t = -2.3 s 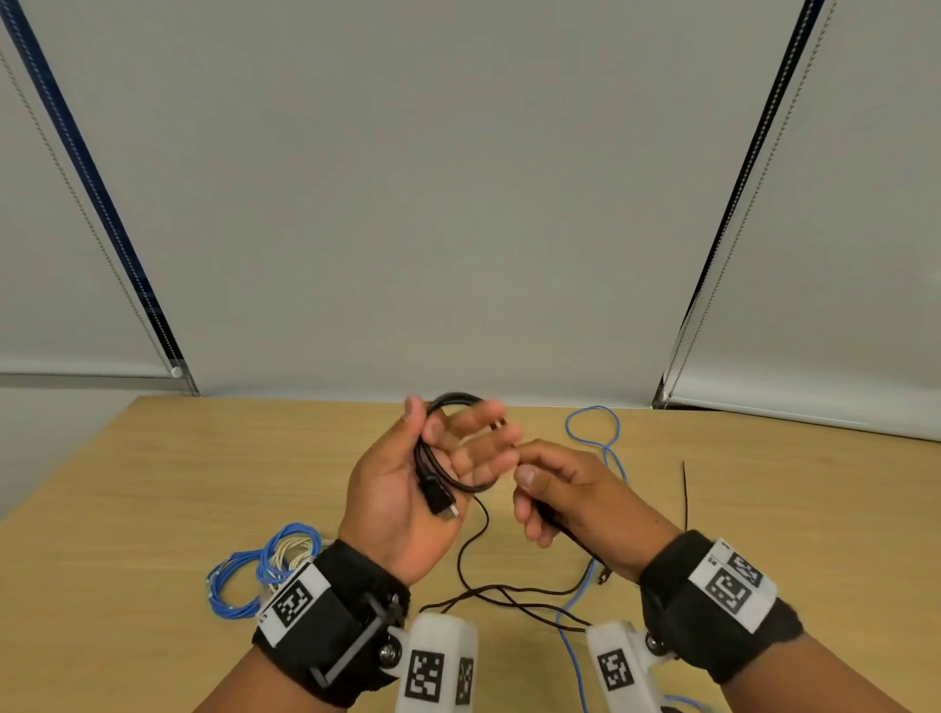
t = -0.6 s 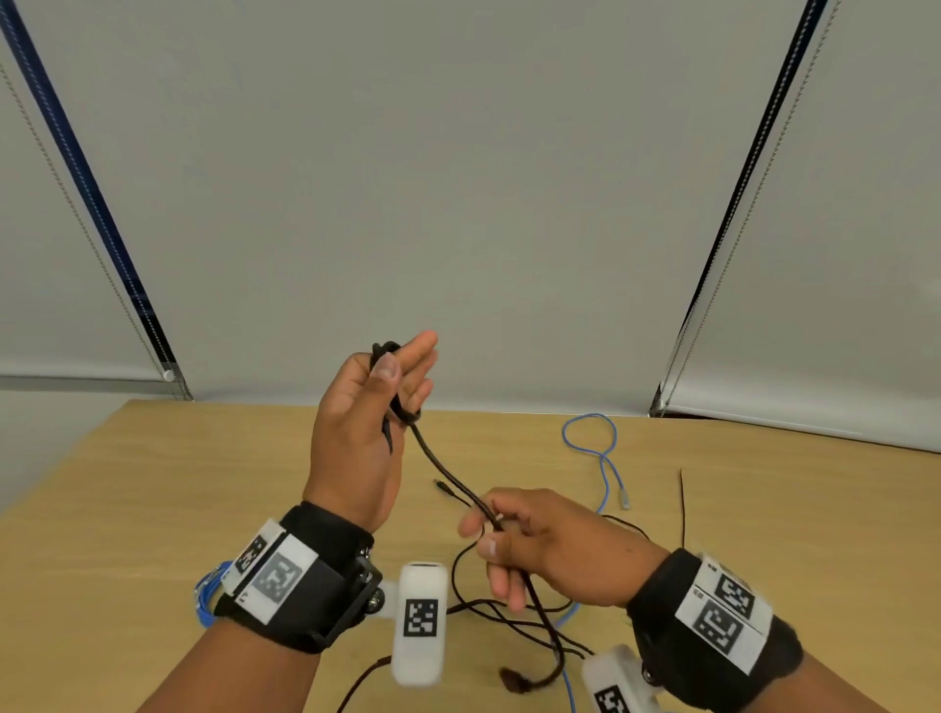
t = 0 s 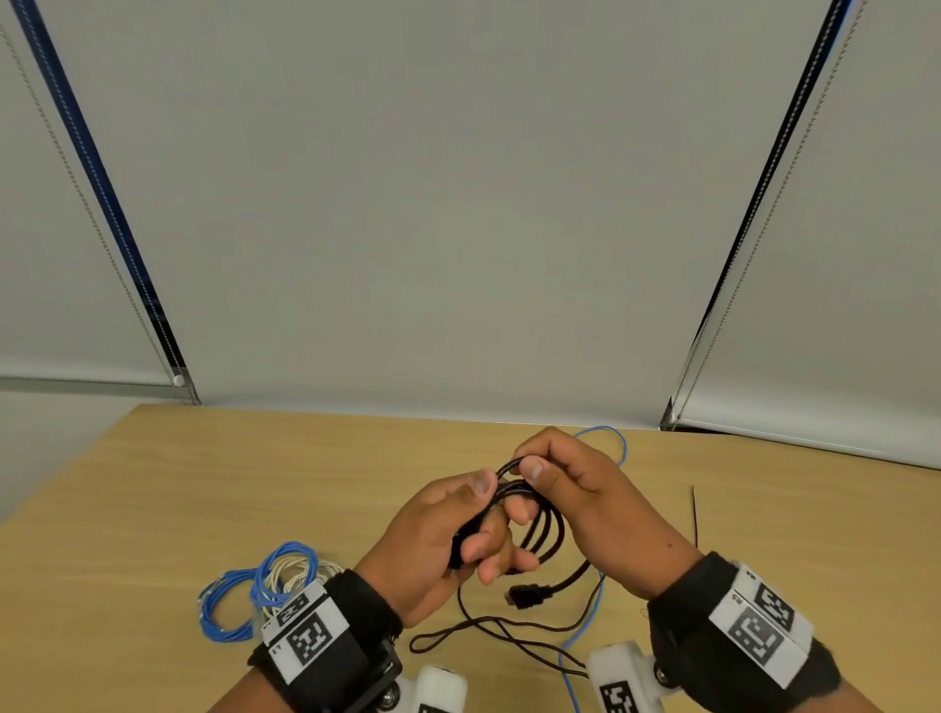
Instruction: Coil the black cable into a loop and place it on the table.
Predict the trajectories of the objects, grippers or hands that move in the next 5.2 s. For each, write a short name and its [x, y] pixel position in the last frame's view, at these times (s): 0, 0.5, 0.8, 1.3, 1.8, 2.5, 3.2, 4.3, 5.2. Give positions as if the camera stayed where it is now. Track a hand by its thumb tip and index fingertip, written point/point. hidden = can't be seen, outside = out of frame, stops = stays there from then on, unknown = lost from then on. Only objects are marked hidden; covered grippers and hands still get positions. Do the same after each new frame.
thick black HDMI cable: [522, 517] [533, 539] [525, 526] [493, 494] [482, 518] [467, 525] [493, 520] [504, 561] [492, 551]
left hand: [493, 470]/[522, 513] [498, 488]/[513, 511] [485, 479]/[499, 514] [458, 472]/[485, 488] [450, 478]/[467, 505] [431, 493]/[446, 512] [455, 497]/[474, 514] [478, 530]/[504, 497] [465, 508]/[487, 528]
right hand: [525, 461]/[516, 481] [542, 485]/[536, 476] [523, 506]/[527, 509] [506, 505]/[485, 498] [506, 519]/[496, 539] [519, 543]/[529, 566] [533, 511]/[514, 504] [520, 579]/[493, 528] [512, 545]/[502, 545]

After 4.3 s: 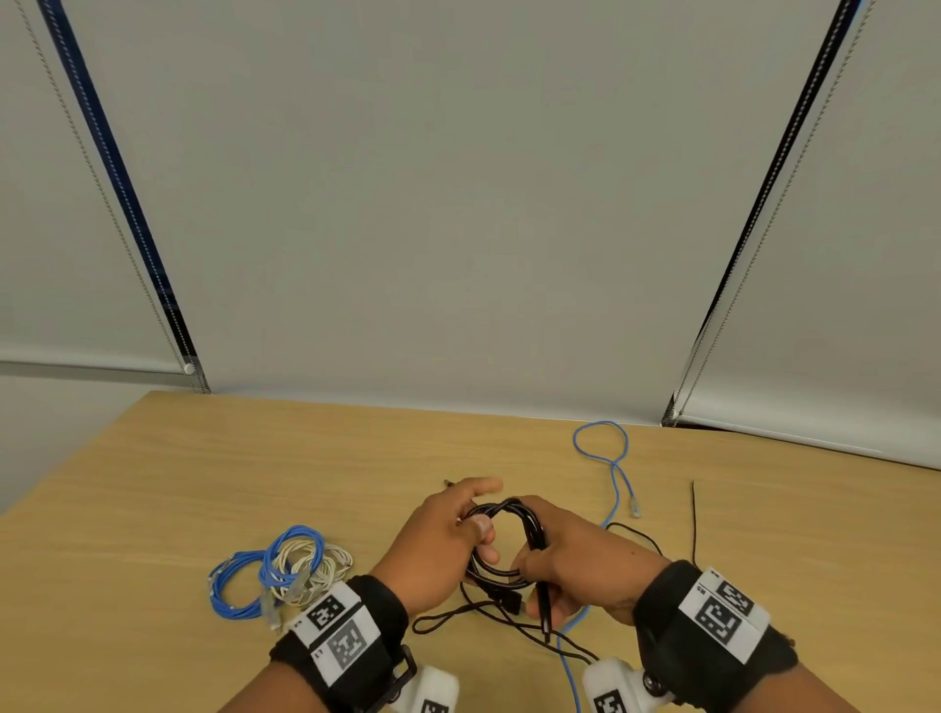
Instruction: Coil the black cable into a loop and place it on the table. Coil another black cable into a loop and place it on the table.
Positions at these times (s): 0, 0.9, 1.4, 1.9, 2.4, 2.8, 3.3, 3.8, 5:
thick black HDMI cable: [504, 544] [493, 533] [476, 573] [365, 546] [328, 519] stops
thin black USB cable: [485, 612] [485, 612] [485, 612] [485, 612] [475, 610] [517, 552] [532, 590] [600, 506] [574, 531]
left hand: [479, 514]/[505, 483] [467, 493]/[488, 512] [470, 520]/[473, 550] [342, 512]/[352, 525] [291, 518]/[275, 501] [479, 549]/[492, 531] [479, 493]/[485, 503] [481, 508]/[481, 525] [507, 474]/[517, 508]
right hand: [519, 561]/[494, 513] [512, 529]/[502, 528] [492, 560]/[491, 559] [476, 554]/[467, 555] [492, 609]/[481, 591] [499, 541]/[487, 540] [596, 486]/[610, 431] [580, 430]/[566, 445] [547, 457]/[533, 481]

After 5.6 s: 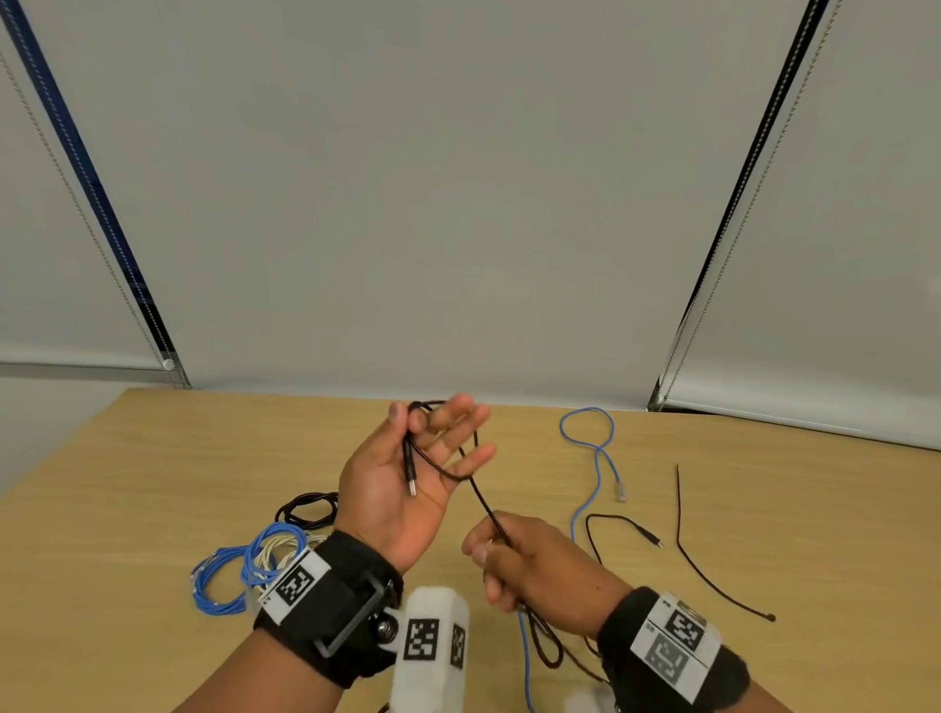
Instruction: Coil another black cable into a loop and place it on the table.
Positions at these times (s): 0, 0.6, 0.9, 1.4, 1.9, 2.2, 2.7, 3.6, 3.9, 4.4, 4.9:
thin black USB cable: [497, 526] [537, 490] [533, 503] [536, 522] [525, 505] [509, 492] [507, 488] [518, 463] [487, 476] [482, 457] [493, 488]
left hand: [405, 401]/[424, 430] [440, 480]/[441, 509] [438, 478]/[433, 507] [509, 555]/[491, 570] [526, 519]/[520, 530] [492, 479]/[483, 506] [476, 459]/[489, 477] [461, 499]/[469, 531] [459, 446]/[463, 479] [450, 430]/[468, 453] [470, 442]/[483, 468]
right hand: [478, 549]/[469, 559] [566, 453]/[550, 485] [560, 505]/[558, 525] [560, 483]/[549, 491] [529, 514]/[524, 499] [538, 486]/[515, 470] [523, 488]/[504, 478] [591, 425]/[575, 431] [566, 426]/[561, 436] [484, 467]/[490, 483] [495, 436]/[492, 462]

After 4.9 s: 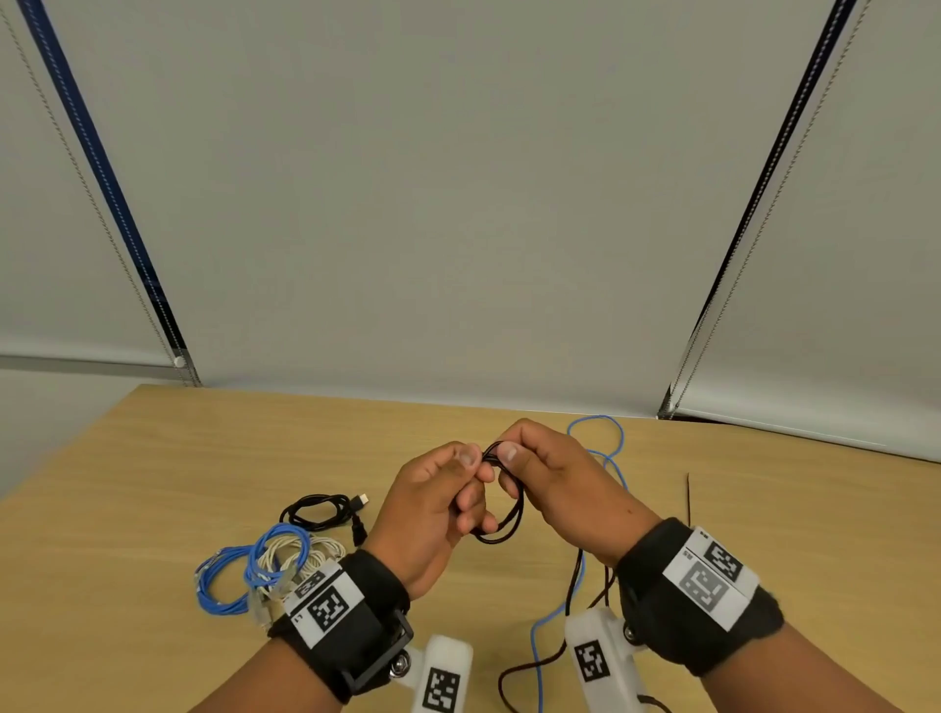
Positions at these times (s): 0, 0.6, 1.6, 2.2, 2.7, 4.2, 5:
thin black USB cable: [500, 497] [460, 453] [475, 470] [481, 465] [469, 449] [481, 494] [498, 520]
left hand: [477, 449]/[490, 476] [413, 409]/[434, 436] [439, 461]/[425, 482] [470, 462]/[457, 484] [457, 434]/[447, 463] [456, 448]/[465, 479] [475, 470]/[500, 507]
right hand: [503, 443]/[499, 470] [497, 498]/[496, 511] [558, 483]/[545, 480] [539, 511]/[520, 513] [521, 506]/[527, 514] [537, 473]/[539, 483] [507, 463]/[505, 482]

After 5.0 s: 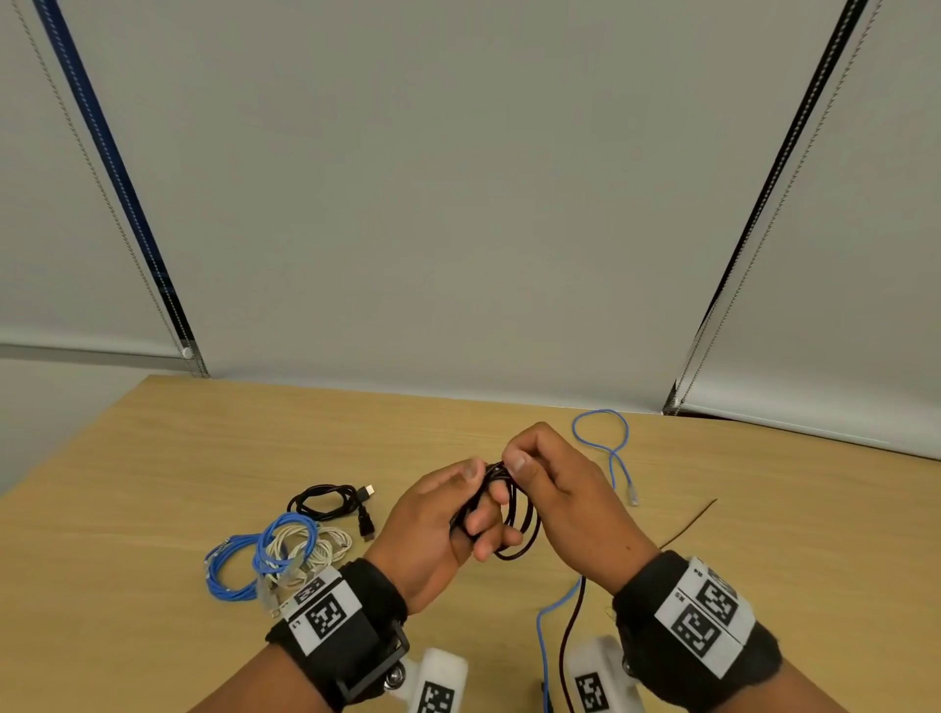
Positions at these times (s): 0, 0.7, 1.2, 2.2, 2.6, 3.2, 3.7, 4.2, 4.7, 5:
thin black USB cable: [504, 510] [469, 456] [475, 462] [524, 520] [489, 481] [464, 488] [486, 495] [484, 480] [451, 485] [476, 498]
left hand: [482, 461]/[506, 497] [426, 410]/[444, 441] [466, 437]/[471, 468] [504, 488]/[525, 499] [468, 460]/[491, 465] [444, 464]/[461, 479] [459, 473]/[474, 488] [458, 457]/[476, 479] [422, 462]/[440, 471] [464, 498]/[461, 468]
right hand: [514, 454]/[512, 473] [516, 466]/[512, 484] [507, 474]/[494, 485] [522, 505]/[514, 502] [504, 498]/[490, 491] [525, 479]/[523, 506] [534, 483]/[519, 485] [494, 500]/[474, 482] [499, 516]/[480, 535] [532, 491]/[517, 478]

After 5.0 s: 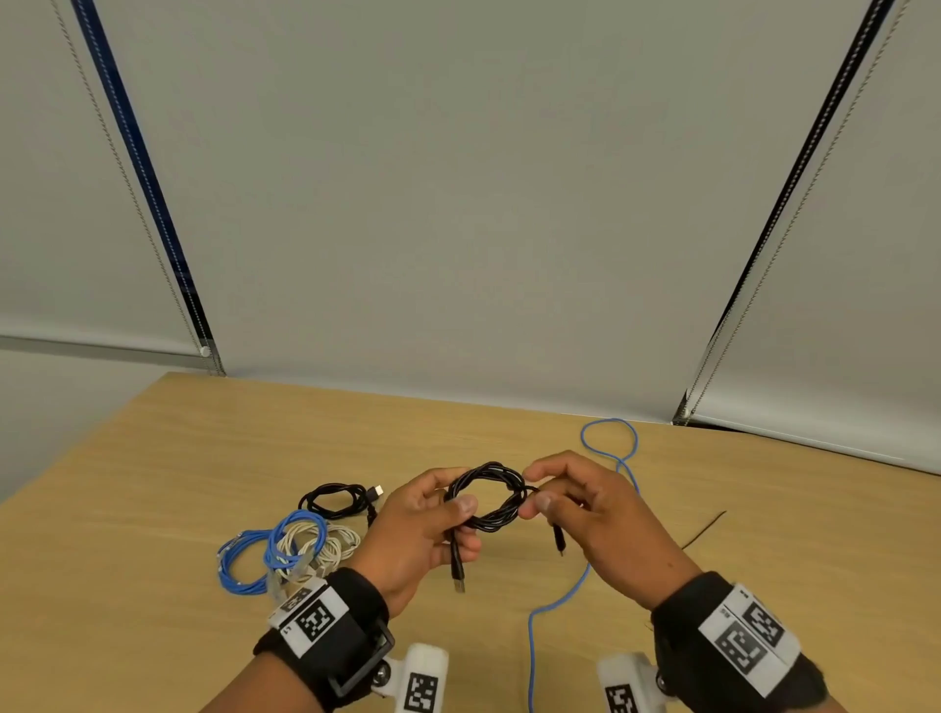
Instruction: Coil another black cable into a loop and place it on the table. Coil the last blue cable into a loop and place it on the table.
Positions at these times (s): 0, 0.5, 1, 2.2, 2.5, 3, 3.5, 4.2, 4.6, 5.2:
thin black USB cable: [487, 498] [507, 504] [502, 501] [295, 524] [307, 534] [349, 516] stops
blue ethernet cable: [587, 570] [587, 570] [587, 570] [587, 570] [566, 555] [550, 540] [551, 486] [532, 510] [583, 441] [515, 487]
left hand: [474, 499]/[471, 470] [493, 514]/[490, 475] [491, 507]/[489, 464] [313, 513]/[318, 518] [300, 509]/[298, 504] [505, 594]/[506, 561] [516, 484]/[521, 501] [444, 361]/[474, 359] [520, 469]/[532, 510] [434, 366]/[457, 392]
right hand: [542, 494]/[526, 481] [545, 503]/[544, 501] [531, 497]/[519, 506] [418, 533]/[413, 544] [518, 582]/[543, 607] [523, 557]/[528, 569] [533, 491]/[536, 497] [522, 519]/[499, 529] [564, 441]/[540, 457] [502, 503]/[475, 530]

